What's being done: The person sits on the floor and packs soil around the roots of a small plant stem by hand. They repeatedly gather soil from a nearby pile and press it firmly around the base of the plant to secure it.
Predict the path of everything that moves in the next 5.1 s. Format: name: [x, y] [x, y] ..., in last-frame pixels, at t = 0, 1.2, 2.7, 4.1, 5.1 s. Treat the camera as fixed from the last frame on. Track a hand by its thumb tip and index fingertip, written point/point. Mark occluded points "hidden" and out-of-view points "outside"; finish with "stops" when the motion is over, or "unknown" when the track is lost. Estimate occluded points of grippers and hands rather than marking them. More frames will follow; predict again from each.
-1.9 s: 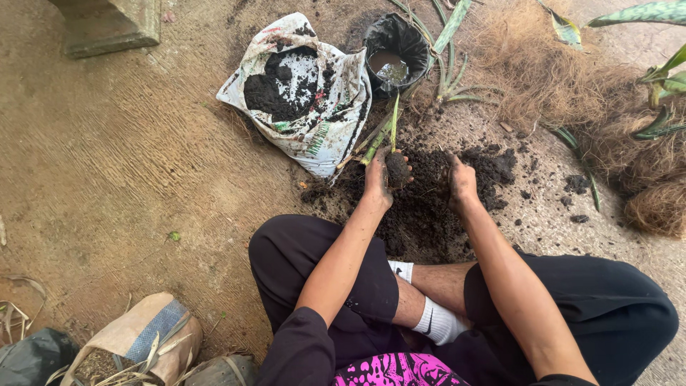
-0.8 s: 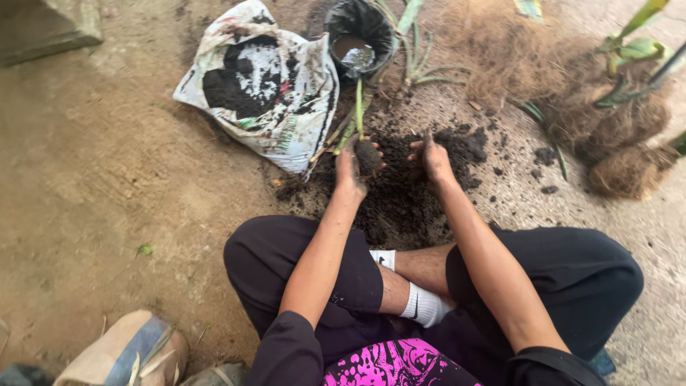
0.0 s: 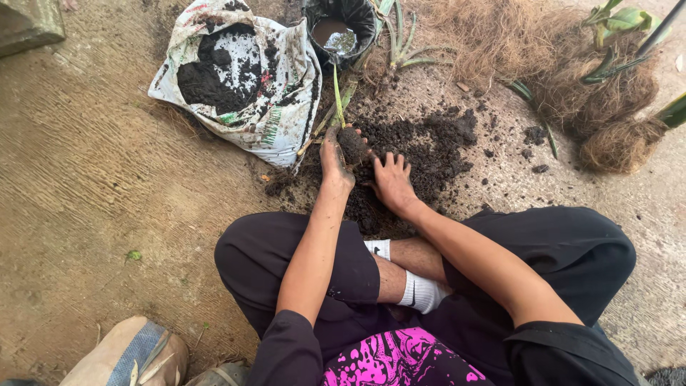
small green plant stem with soil root ball: [350, 140] [352, 140] [357, 141] [369, 141] [371, 135]
left hand: [334, 126]/[349, 126] [336, 126]/[352, 125] [342, 126]/[358, 126] [358, 122]/[376, 132] [362, 118]/[377, 129]
right hand: [371, 185]/[375, 155] [389, 120]/[387, 133] [389, 120]/[394, 116] [433, 113]/[421, 140] [437, 103]/[421, 127]

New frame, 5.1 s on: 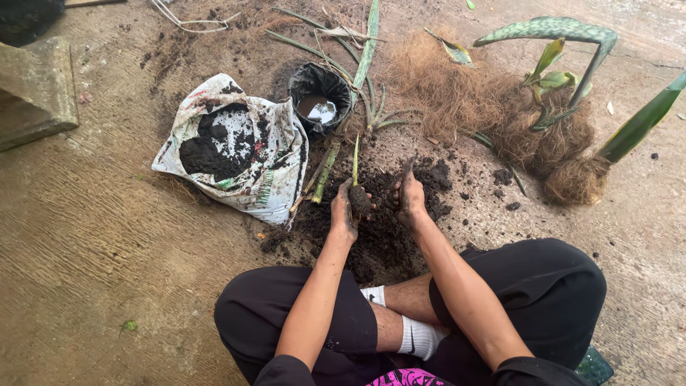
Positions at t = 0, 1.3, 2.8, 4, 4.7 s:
small green plant stem with soil root ball: [358, 194] [348, 193] [352, 192] [366, 186] [374, 184]
left hand: [348, 181]/[362, 188] [328, 183]/[351, 183] [329, 182]/[352, 179] [361, 177]/[366, 178] [373, 183]/[374, 177]
right hand: [411, 162]/[401, 183] [391, 168]/[385, 175] [381, 173]/[376, 165] [394, 168]/[378, 161] [386, 172]/[373, 176]

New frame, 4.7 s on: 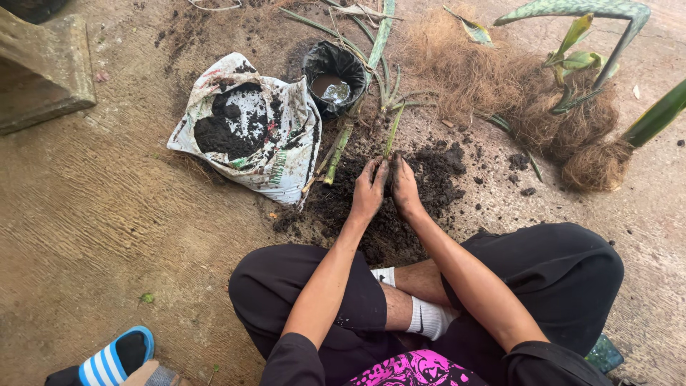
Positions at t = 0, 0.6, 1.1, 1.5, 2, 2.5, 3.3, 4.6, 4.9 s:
small green plant stem with soil root ball: [386, 167] [383, 167] [394, 168] [391, 167] [376, 171] [382, 173] [375, 172] [367, 166] [368, 170]
left hand: [384, 166]/[386, 160] [391, 171]/[388, 161] [381, 170]/[372, 146] [379, 162]/[377, 149] [360, 167]/[375, 163] [368, 172]/[381, 169] [362, 171]/[375, 170] [355, 153]/[369, 159] [362, 155]/[374, 159]
right hand: [399, 156]/[385, 159] [409, 152]/[384, 156] [405, 153]/[396, 178] [410, 154]/[386, 173] [383, 166]/[382, 163] [387, 169]/[386, 164] [374, 176]/[378, 164] [394, 152]/[375, 152] [397, 150]/[383, 153]

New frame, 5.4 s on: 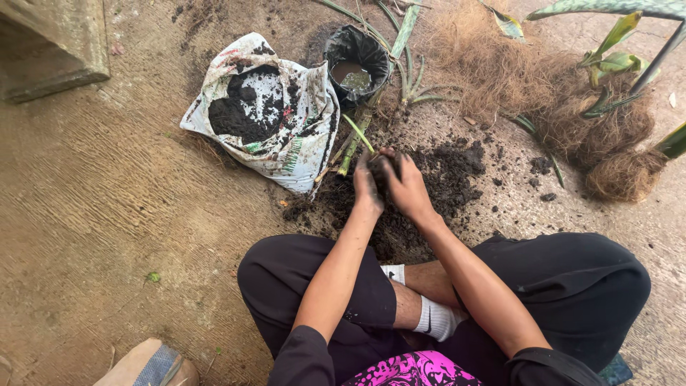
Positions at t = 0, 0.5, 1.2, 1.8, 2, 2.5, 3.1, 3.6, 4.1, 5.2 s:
small green plant stem with soil root ball: [378, 164] [395, 166] [405, 167] [387, 196] [399, 199] [400, 199] [380, 201] [389, 198] [372, 204] [336, 167]
left hand: [365, 148]/[386, 148] [387, 159]/[399, 161] [385, 173]/[377, 155] [374, 179]/[386, 183] [383, 189]/[397, 191] [379, 197]/[366, 181] [371, 192]/[381, 189] [378, 195]/[389, 187] [361, 194]/[374, 190] [322, 160]/[323, 159]
right hand: [385, 163]/[384, 153] [393, 173]/[393, 163] [406, 157]/[393, 171] [408, 186]/[408, 180] [423, 189]/[402, 182] [414, 187]/[400, 209] [397, 205]/[404, 187] [387, 197]/[392, 184] [427, 185]/[427, 176] [367, 240]/[346, 223]

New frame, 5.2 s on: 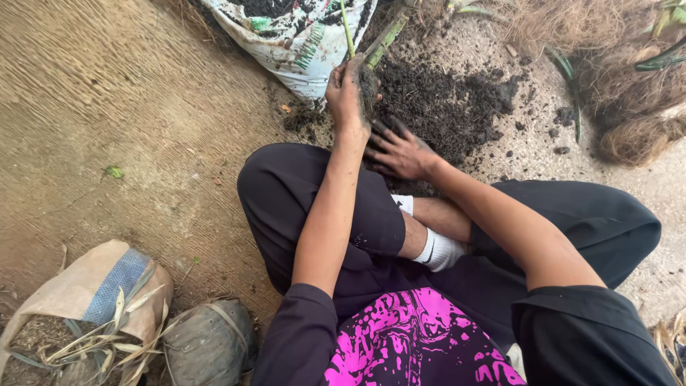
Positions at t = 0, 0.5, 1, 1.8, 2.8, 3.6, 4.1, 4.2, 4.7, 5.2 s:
small green plant stem with soil root ball: [362, 77] [362, 75] [360, 74] [348, 79] [384, 91] [395, 108] [416, 107] [433, 102] [433, 115] [441, 111]
left hand: [350, 64]/[346, 66] [357, 64]/[350, 68] [353, 67]/[334, 68] [346, 65]/[342, 69] [379, 77]/[381, 77] [386, 91]/[396, 87] [395, 89]/[420, 90] [403, 88]/[425, 90] [416, 99]/[432, 90] [429, 107]/[424, 94]
right hand: [378, 170]/[358, 148] [398, 116]/[405, 88] [367, 152]/[388, 95] [391, 130]/[392, 109] [453, 104]/[445, 93] [466, 87]/[443, 92] [517, 86]/[491, 65] [454, 107]/[452, 80] [478, 84]/[444, 79] [454, 91]/[435, 86]

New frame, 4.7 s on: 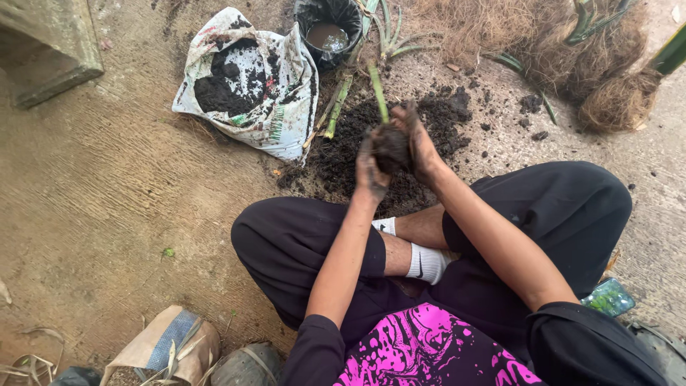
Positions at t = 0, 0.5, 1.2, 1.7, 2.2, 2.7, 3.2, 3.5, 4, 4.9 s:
small green plant stem with soil root ball: [390, 143] [397, 137] [378, 152] [381, 155] [382, 149] [374, 154] [371, 145] [378, 149] [377, 148] [387, 145]
left hand: [367, 135]/[385, 122] [377, 140]/[378, 129] [363, 145]/[377, 141] [350, 150]/[381, 144] [350, 152]/[359, 153] [354, 144]/[374, 144] [364, 141]/[380, 133] [369, 146]/[381, 139] [366, 137]/[383, 130] [369, 141]/[385, 138]
right hand: [415, 108]/[395, 110] [401, 118]/[391, 117] [395, 130]/[381, 131] [386, 138]/[372, 149] [380, 143]/[384, 168] [379, 135]/[376, 144] [364, 159]/[365, 130] [367, 155]/[373, 124] [369, 149]/[371, 133] [385, 136]/[388, 128]

